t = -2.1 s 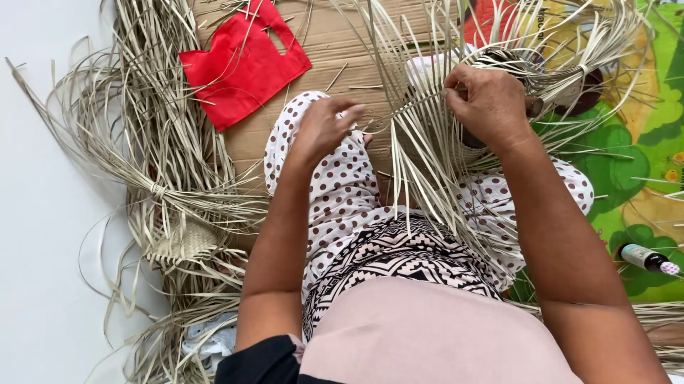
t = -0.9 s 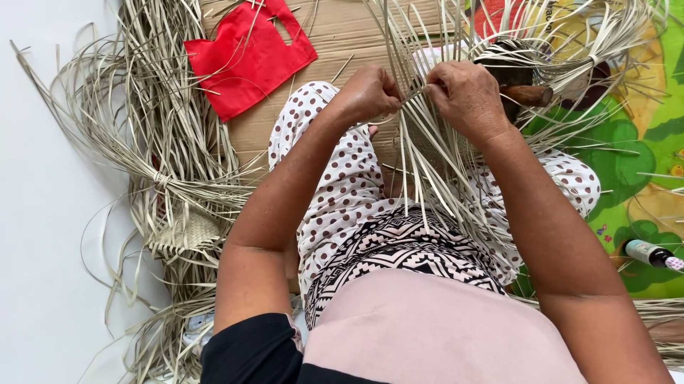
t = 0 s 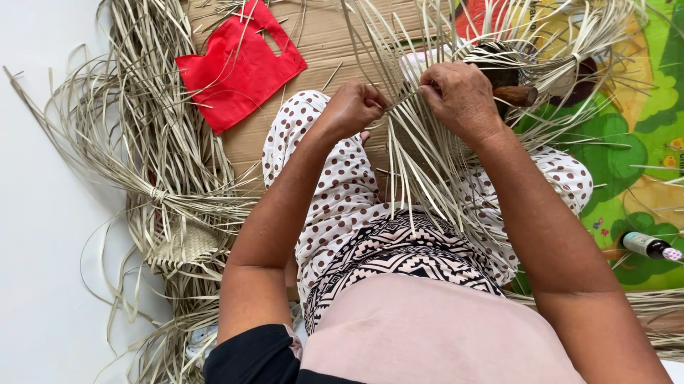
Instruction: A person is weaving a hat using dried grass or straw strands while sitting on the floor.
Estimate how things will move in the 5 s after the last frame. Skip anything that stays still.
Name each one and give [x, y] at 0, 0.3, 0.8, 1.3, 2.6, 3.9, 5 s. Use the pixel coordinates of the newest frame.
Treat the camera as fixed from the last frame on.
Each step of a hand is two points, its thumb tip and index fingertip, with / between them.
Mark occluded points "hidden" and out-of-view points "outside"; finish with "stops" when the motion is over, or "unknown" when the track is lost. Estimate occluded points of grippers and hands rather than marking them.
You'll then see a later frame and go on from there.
left hand: [379, 113]/[392, 114] [390, 108]/[395, 109] [388, 112]/[387, 101] [395, 106]/[395, 104] [390, 107]/[387, 107] [394, 104]/[390, 104] [401, 109]/[401, 109]
right hand: [420, 89]/[426, 85] [421, 87]/[427, 86] [424, 87]/[426, 87] [524, 36]/[525, 35] [443, 94]/[464, 90] [443, 123]/[463, 69] [388, 90]/[386, 88]

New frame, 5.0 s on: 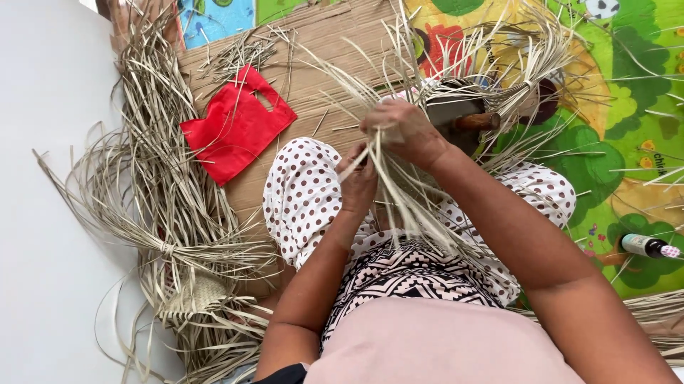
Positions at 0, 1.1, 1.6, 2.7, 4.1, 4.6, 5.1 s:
left hand: [380, 147]/[380, 147] [382, 135]/[385, 138] [381, 134]/[384, 136] [385, 130]/[385, 130] [389, 125]/[389, 140] [390, 127]/[390, 134] [391, 125]/[390, 128]
right hand: [367, 132]/[364, 130] [386, 158]/[385, 157] [382, 140]/[379, 128] [396, 150]/[389, 148] [395, 138]/[388, 132] [393, 136]/[391, 135] [382, 114]/[384, 114]

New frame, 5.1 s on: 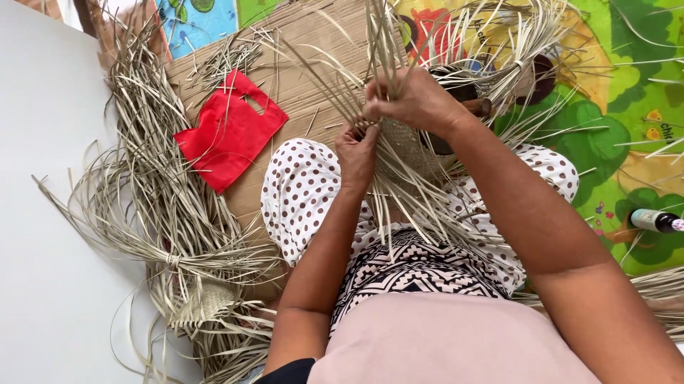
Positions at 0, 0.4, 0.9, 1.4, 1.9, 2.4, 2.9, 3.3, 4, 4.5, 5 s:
left hand: [379, 120]/[379, 123] [376, 118]/[379, 118] [382, 124]/[384, 131] [384, 118]/[383, 133] [384, 118]/[389, 124] [382, 120]/[385, 127] [381, 115]/[382, 111] [385, 117]/[383, 121] [393, 112]/[390, 109] [388, 115]/[387, 117] [392, 107]/[389, 107]
right hand: [369, 109]/[370, 110] [383, 135]/[381, 133] [382, 112]/[377, 109] [385, 126]/[380, 125] [377, 107]/[379, 108] [385, 118]/[380, 116] [389, 120]/[387, 122] [389, 104]/[387, 102] [384, 101]/[385, 103] [399, 123]/[395, 122] [381, 88]/[387, 86]

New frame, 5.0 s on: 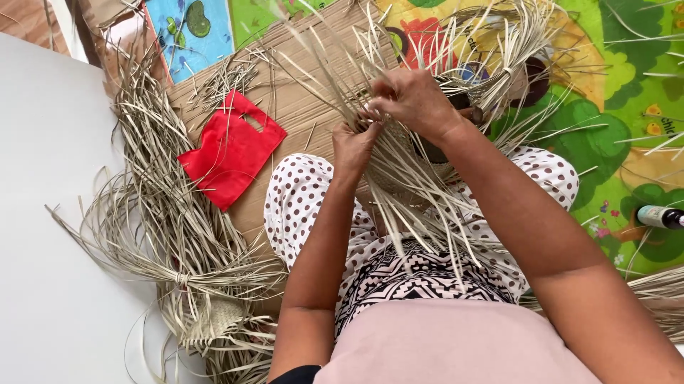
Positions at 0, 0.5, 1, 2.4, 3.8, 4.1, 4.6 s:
left hand: [384, 120]/[381, 120] [385, 125]/[385, 122] [391, 119]/[388, 110] [388, 114]/[391, 117] [370, 108]/[332, 99] [505, 258]/[511, 225] [503, 240]/[496, 235]
right hand: [372, 102]/[377, 99] [392, 139]/[384, 134] [385, 103]/[384, 101] [401, 108]/[403, 104] [533, 250]/[524, 239] [513, 252]/[504, 245] [514, 241]/[505, 233]

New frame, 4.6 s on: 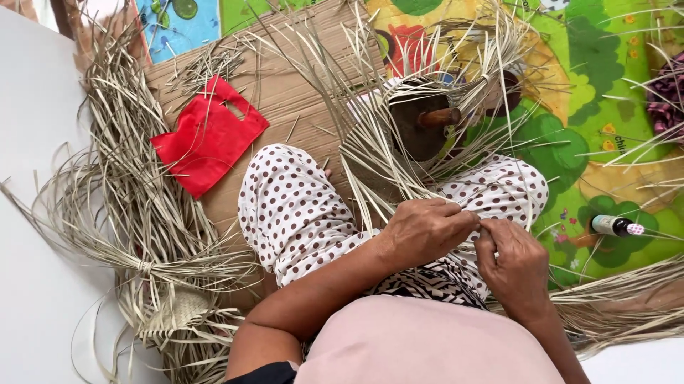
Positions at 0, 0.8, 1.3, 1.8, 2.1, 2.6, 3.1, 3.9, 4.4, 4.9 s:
left hand: [476, 227]/[469, 222] [406, 186]/[404, 174] [353, 140]/[350, 141] [332, 140]/[341, 146] [340, 153]/[344, 152] [283, 191]/[287, 195] [338, 147]/[339, 149] [341, 138]/[347, 136] stops
right hand: [486, 232]/[478, 224] [412, 168]/[404, 164] [451, 79]/[454, 81] [351, 146]/[355, 142] [343, 146]/[352, 141] [367, 119]/[368, 122] [360, 122]/[363, 124] [361, 117]/[365, 121] unknown

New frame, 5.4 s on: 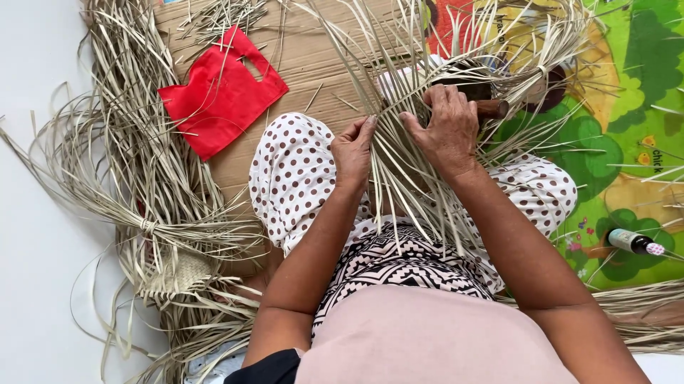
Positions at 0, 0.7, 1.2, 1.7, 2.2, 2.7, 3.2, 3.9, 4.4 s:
left hand: [374, 117]/[374, 116] [375, 115]/[375, 115] [372, 128]/[382, 119] [373, 123]/[380, 120] [372, 123]/[378, 114] [377, 117]/[379, 116] [378, 114]/[378, 113] [383, 110]/[384, 110] [388, 110]/[387, 106]
right hand: [403, 115]/[425, 102] [404, 129]/[412, 97] [369, 113]/[377, 114] [384, 117]/[374, 122] [379, 124]/[376, 119] [375, 119]/[372, 119] [381, 128]/[378, 124] [383, 116]/[382, 104] [391, 119]/[392, 111]

